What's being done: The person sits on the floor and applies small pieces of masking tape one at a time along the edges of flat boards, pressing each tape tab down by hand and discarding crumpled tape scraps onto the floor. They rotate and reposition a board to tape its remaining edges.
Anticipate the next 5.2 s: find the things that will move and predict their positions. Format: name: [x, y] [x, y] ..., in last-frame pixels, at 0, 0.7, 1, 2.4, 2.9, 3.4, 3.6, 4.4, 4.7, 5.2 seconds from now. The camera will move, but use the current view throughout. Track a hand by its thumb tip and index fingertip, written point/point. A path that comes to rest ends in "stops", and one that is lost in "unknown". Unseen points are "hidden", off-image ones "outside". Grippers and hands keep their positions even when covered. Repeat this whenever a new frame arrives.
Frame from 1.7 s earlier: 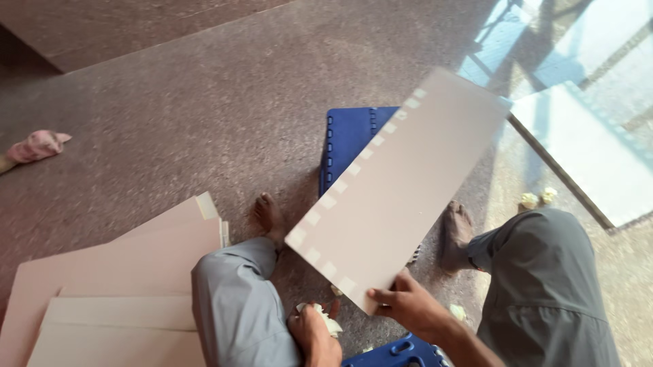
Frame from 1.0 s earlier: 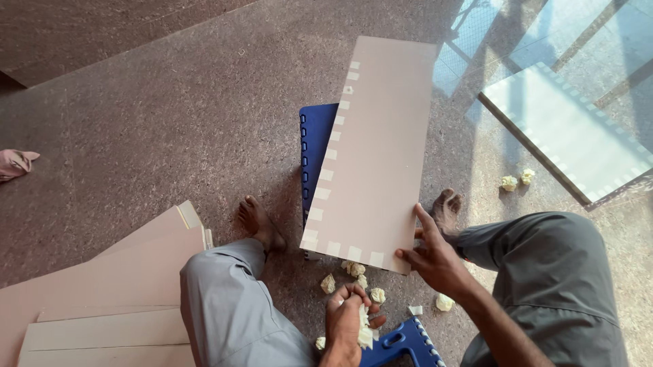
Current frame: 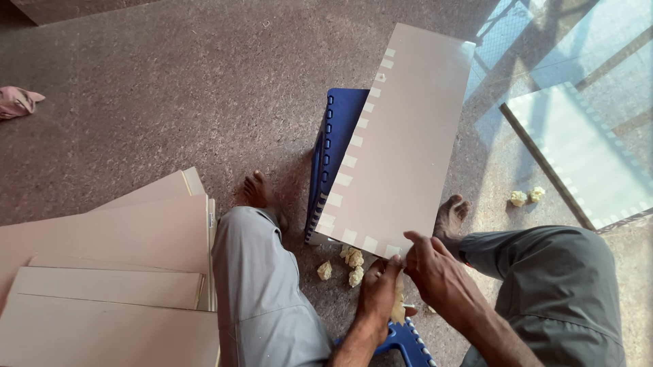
loose wad of masking tape scraps: [398, 304] [395, 303] [398, 301] [381, 300] [404, 298] [419, 282] [417, 283] [410, 285] [406, 299] [388, 295]
left hand: [395, 256]/[396, 265] [391, 255]/[384, 266] [393, 253]/[384, 268] [382, 273]/[372, 254] [407, 266]/[416, 262] [410, 253]/[427, 261] [409, 256]/[425, 264] [405, 259]/[411, 260] [400, 266]/[410, 270] [375, 243]/[385, 275]
right hand: [407, 267]/[410, 230] [411, 260]/[408, 244] [412, 267]/[405, 240] [402, 256]/[418, 216] [433, 253]/[442, 232] [436, 259]/[440, 238] [433, 273]/[440, 262] [415, 253]/[423, 228] [410, 249]/[425, 213] [405, 245]/[413, 221]

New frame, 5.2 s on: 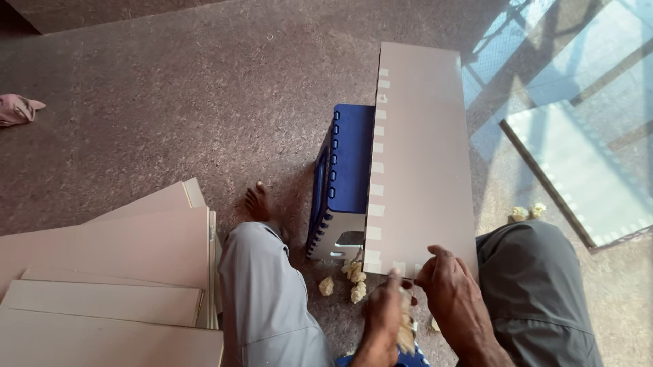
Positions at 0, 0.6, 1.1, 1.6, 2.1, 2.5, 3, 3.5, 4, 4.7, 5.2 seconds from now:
loose wad of masking tape scraps: [406, 328] [419, 328] [415, 324] [408, 326] [395, 337] [389, 333] [392, 320] [394, 309] [385, 333] [390, 334] [395, 337]
left hand: [391, 272]/[402, 306] [407, 277]/[421, 298] [416, 283]/[421, 296] [400, 297]/[405, 288] [396, 298]/[402, 292] [388, 280]/[395, 296] [386, 279]/[377, 282] [393, 297]/[388, 288] [388, 299]/[391, 288] [395, 292]/[397, 291] [394, 309]/[400, 297]
right hand: [425, 275]/[433, 250] [423, 279]/[432, 252] [440, 314]/[435, 291] [413, 277]/[418, 239] [409, 275]/[418, 250] [407, 283]/[415, 269] [399, 284]/[410, 257] [398, 273]/[403, 256] [404, 271]/[405, 249] [394, 280]/[408, 244] [400, 274]/[403, 245]

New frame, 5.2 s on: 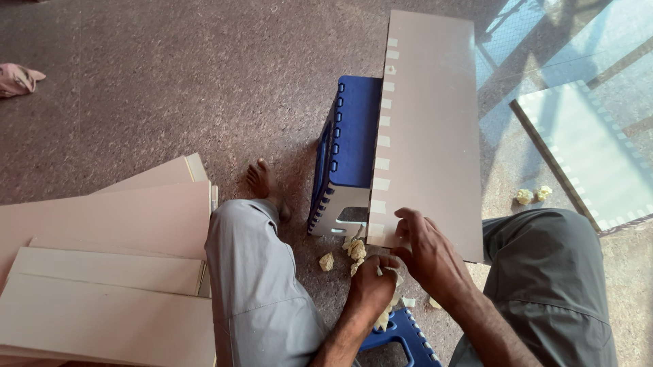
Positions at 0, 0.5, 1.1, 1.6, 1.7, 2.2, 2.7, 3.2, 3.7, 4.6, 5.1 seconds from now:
loose wad of masking tape scraps: [389, 306] [388, 307] [388, 307] [383, 298] [386, 300] [380, 300] [382, 296] [383, 296] [383, 295] [380, 296] [360, 284]
left hand: [389, 279]/[395, 268] [388, 280]/[395, 268] [390, 270]/[393, 265] [391, 264]/[390, 257] [394, 267]/[396, 258] [381, 269]/[378, 261] [383, 267]/[369, 256] [384, 264]/[379, 257] [385, 264]/[381, 258] [381, 266]/[381, 257] [348, 258]/[349, 251]
right hand: [396, 246]/[401, 217] [400, 244]/[404, 223] [400, 238]/[405, 222] [404, 263]/[413, 257] [408, 267]/[416, 262] [399, 264]/[405, 245] [408, 245]/[412, 241] [399, 253]/[404, 247] [402, 250]/[407, 244] [412, 245]/[416, 242] [384, 281]/[380, 270]

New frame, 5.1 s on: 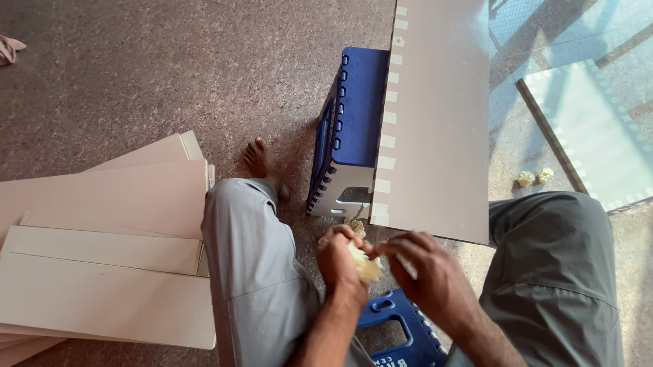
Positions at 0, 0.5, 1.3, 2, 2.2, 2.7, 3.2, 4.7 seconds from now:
loose wad of masking tape scraps: [365, 265] [365, 260] [373, 259] [355, 223] [369, 240] [368, 251] [364, 250] [370, 276]
left hand: [352, 239]/[354, 231] [355, 231]/[356, 228] [350, 215]/[369, 230] [370, 210]/[362, 209] [357, 206]/[360, 215] [356, 220]/[368, 221] [361, 213]/[371, 214] [364, 235]/[378, 240]
right hand: [391, 262]/[386, 250] [392, 226]/[384, 211] [391, 224]/[383, 207] [371, 206]/[360, 195] [388, 212]/[384, 195] [382, 232]/[386, 199] [373, 227]/[375, 194] [385, 242]/[387, 234]

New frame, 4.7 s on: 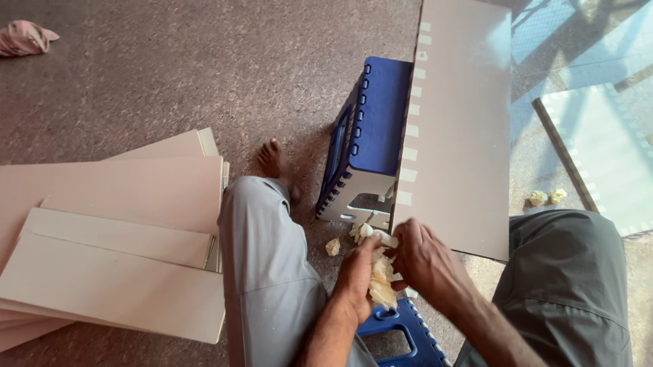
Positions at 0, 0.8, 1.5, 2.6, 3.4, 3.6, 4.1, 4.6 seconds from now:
long pinkish-beige board with tape tabs: [458, 117] [458, 118] [442, 138] [426, 125] [411, 136] [409, 136] [414, 136] [414, 134]
loose wad of masking tape scraps: [383, 280] [374, 268] [404, 261] [422, 213] [435, 251] [465, 248] [505, 232] [504, 238]
left hand: [380, 239]/[392, 245] [366, 241]/[367, 236] [408, 211]/[410, 228] [433, 167]/[428, 188] [452, 210]/[442, 217] [482, 206]/[469, 214] [507, 188]/[508, 208] [508, 192]/[506, 215]
right hand: [400, 249]/[402, 241] [412, 228]/[404, 236] [512, 256]/[527, 254] [524, 207]/[557, 181] [526, 196]/[558, 170] [527, 193]/[554, 168] [536, 196]/[559, 174] [548, 185]/[556, 171]

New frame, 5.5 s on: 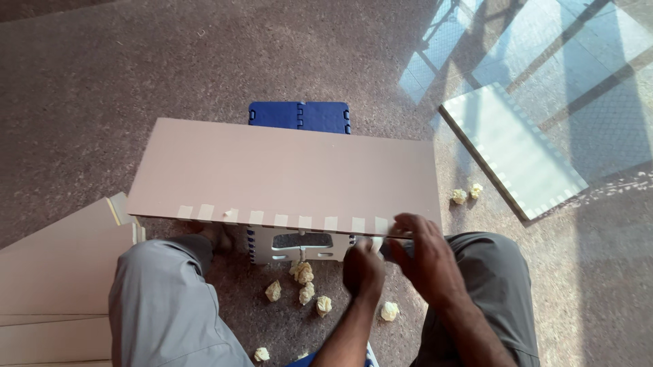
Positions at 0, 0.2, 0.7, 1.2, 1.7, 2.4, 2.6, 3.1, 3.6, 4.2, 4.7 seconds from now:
long pinkish-beige board with tape tabs: [292, 178] [292, 177] [285, 176] [282, 173] [282, 171] [281, 171] [276, 173] [277, 175] [272, 175] stops
loose wad of masking tape scraps: [375, 247] [368, 283] [347, 287] [344, 280] [354, 279] [345, 281] [338, 275] [325, 276] [327, 274] [339, 276] [337, 269]
left hand: [373, 245]/[374, 248] [366, 269]/[361, 266] [353, 257]/[350, 263] [339, 232]/[365, 242] [352, 227]/[367, 237] [339, 256]/[334, 243] [335, 246]/[322, 230] [324, 247]/[324, 225] [328, 242]/[332, 226] [345, 234]/[352, 231] [335, 222]/[351, 224]
right hand: [391, 242]/[398, 222] [373, 237]/[383, 200] [362, 235]/[366, 204] [372, 226]/[371, 214] [381, 252]/[382, 249] [382, 240]/[377, 218] [356, 240]/[362, 209] [354, 215]/[364, 184] [354, 209]/[364, 187] [363, 208]/[380, 168] [362, 204]/[373, 161]

